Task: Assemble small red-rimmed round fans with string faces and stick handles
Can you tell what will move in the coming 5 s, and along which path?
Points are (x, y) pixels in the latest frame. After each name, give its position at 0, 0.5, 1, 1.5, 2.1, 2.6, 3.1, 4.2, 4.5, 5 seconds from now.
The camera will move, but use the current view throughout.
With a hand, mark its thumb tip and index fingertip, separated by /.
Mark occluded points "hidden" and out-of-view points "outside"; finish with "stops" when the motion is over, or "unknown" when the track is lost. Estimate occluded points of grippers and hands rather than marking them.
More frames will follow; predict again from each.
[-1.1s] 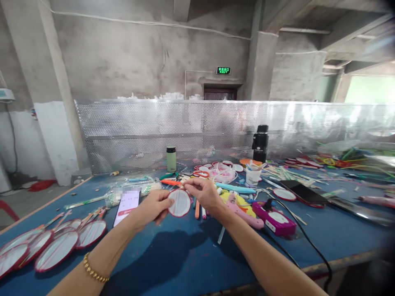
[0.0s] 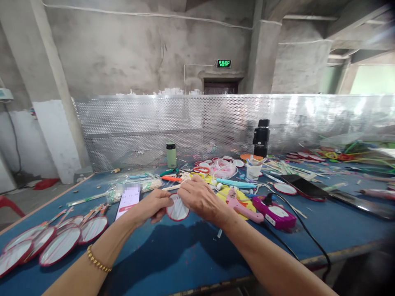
small red-rimmed round fan face: (178, 207) (177, 209) (176, 210) (177, 207) (171, 197) (174, 203) (177, 204) (173, 213) stops
left hand: (174, 203)/(168, 208) (174, 204)/(167, 209) (174, 204)/(166, 209) (175, 203)/(169, 208) (171, 203)/(173, 195) (176, 206)/(177, 201) (179, 207)/(176, 208) (175, 195)/(176, 196) (181, 196)/(178, 201) (175, 196)/(176, 200)
right hand: (181, 194)/(185, 200) (185, 193)/(186, 201) (185, 195)/(186, 202) (184, 186)/(190, 199) (204, 173)/(203, 178) (209, 174)/(209, 176) (216, 203)/(216, 205) (183, 194)/(183, 195) (181, 195)/(181, 195) (176, 191)/(177, 195)

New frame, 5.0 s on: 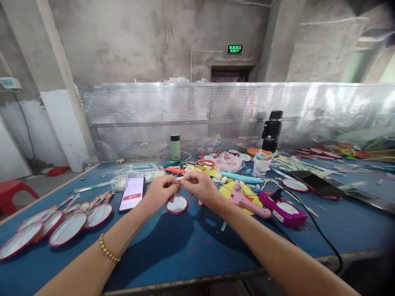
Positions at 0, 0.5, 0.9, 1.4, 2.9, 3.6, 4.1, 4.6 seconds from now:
small red-rimmed round fan face: (177, 204) (177, 204) (177, 204) (177, 203) (184, 196) (174, 180) (173, 177) (174, 177)
left hand: (179, 187)/(179, 191) (172, 182)/(174, 186) (186, 197)/(178, 193) (185, 216)/(173, 201) (186, 207)/(192, 183) (178, 184)/(175, 168) stops
right hand: (180, 183)/(181, 187) (181, 187)/(179, 191) (189, 180)/(182, 177) (187, 195)/(183, 177) (187, 199)/(180, 187) (187, 183)/(186, 187) (184, 189)/(186, 189) (184, 186)/(184, 187)

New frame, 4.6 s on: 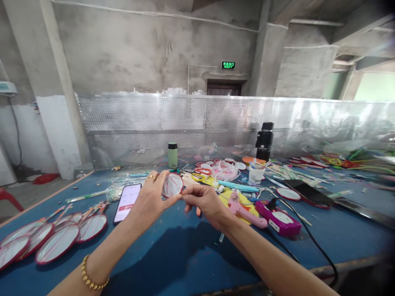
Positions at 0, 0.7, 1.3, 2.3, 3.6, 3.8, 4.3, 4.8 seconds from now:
small red-rimmed round fan face: (172, 186) (173, 187) (176, 191) (182, 204) (178, 213) (179, 213) stops
left hand: (177, 192)/(171, 174) (180, 195)/(171, 176) (183, 202)/(178, 177) (177, 203)/(172, 209) (173, 214)/(172, 216) (174, 215)/(171, 217) (173, 215)/(171, 217) (171, 211)/(168, 214)
right hand: (181, 196)/(182, 197) (181, 194)/(183, 192) (186, 187)/(190, 197) (200, 176)/(201, 187) (197, 184)/(195, 186) (197, 184)/(196, 185) (190, 194)/(188, 195) (189, 192)/(187, 193)

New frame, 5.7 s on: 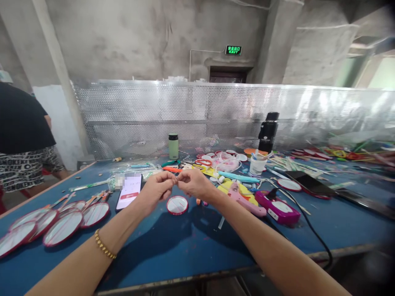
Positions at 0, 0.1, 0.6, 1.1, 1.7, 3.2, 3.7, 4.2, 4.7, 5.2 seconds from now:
small red-rimmed round fan face: (177, 205) (177, 205) (177, 205) (177, 205) (180, 205) (174, 181) (175, 183) (175, 183) (171, 177) (178, 181)
left hand: (178, 182)/(175, 183) (178, 182)/(176, 183) (177, 178)/(170, 186) (178, 192)/(167, 194) (185, 212)/(175, 204) (177, 172)/(181, 177) (178, 175)/(182, 181) (178, 174)/(181, 181) (175, 175)/(176, 176) (181, 192)/(181, 171)
right hand: (178, 185)/(176, 186) (179, 184)/(177, 186) (183, 178)/(183, 181) (191, 169)/(181, 165) (187, 174)/(182, 169) (181, 174)/(177, 175) (181, 178)/(180, 179) (181, 181)/(181, 182) (181, 182)/(179, 185) (192, 179)/(187, 169)

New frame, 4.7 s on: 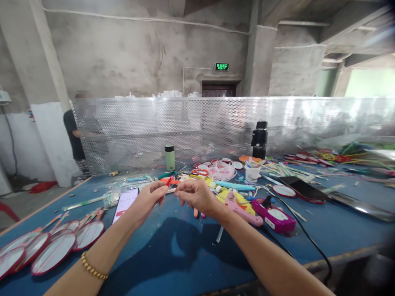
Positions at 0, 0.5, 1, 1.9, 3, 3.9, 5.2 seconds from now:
small red-rimmed round fan face: (165, 190) (173, 194) (179, 203) (174, 197) (162, 186) (162, 187) (172, 195)
left hand: (170, 187)/(171, 189) (176, 205)/(176, 183) (180, 213)/(185, 190) (176, 207)/(178, 183) (167, 193)/(163, 177) (166, 194)/(163, 177) (173, 204)/(176, 181)
right hand: (175, 195)/(174, 198) (186, 191)/(181, 181) (181, 201)/(175, 190) (179, 190)/(172, 190) (174, 192)/(176, 193) (173, 193)/(176, 196) (178, 184)/(179, 194)

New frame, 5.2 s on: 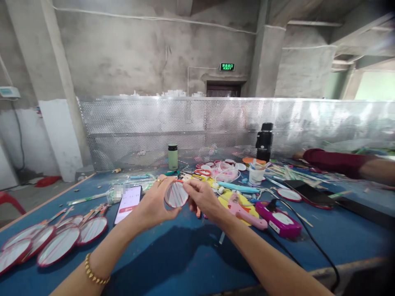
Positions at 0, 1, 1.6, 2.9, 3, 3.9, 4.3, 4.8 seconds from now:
small red-rimmed round fan face: (177, 195) (175, 197) (175, 200) (176, 187) (176, 187) (179, 189) stops
left hand: (177, 204)/(180, 181) (168, 184)/(174, 183) (170, 191)/(175, 189) (169, 188)/(171, 193) (169, 189)/(172, 193) (174, 194)/(175, 200) (174, 195)/(175, 199) (173, 194)/(175, 196)
right hand: (182, 184)/(183, 194) (181, 190)/(182, 196) (179, 193)/(181, 199) (187, 184)/(187, 186) (186, 185)/(185, 188) (187, 189)/(185, 193) stops

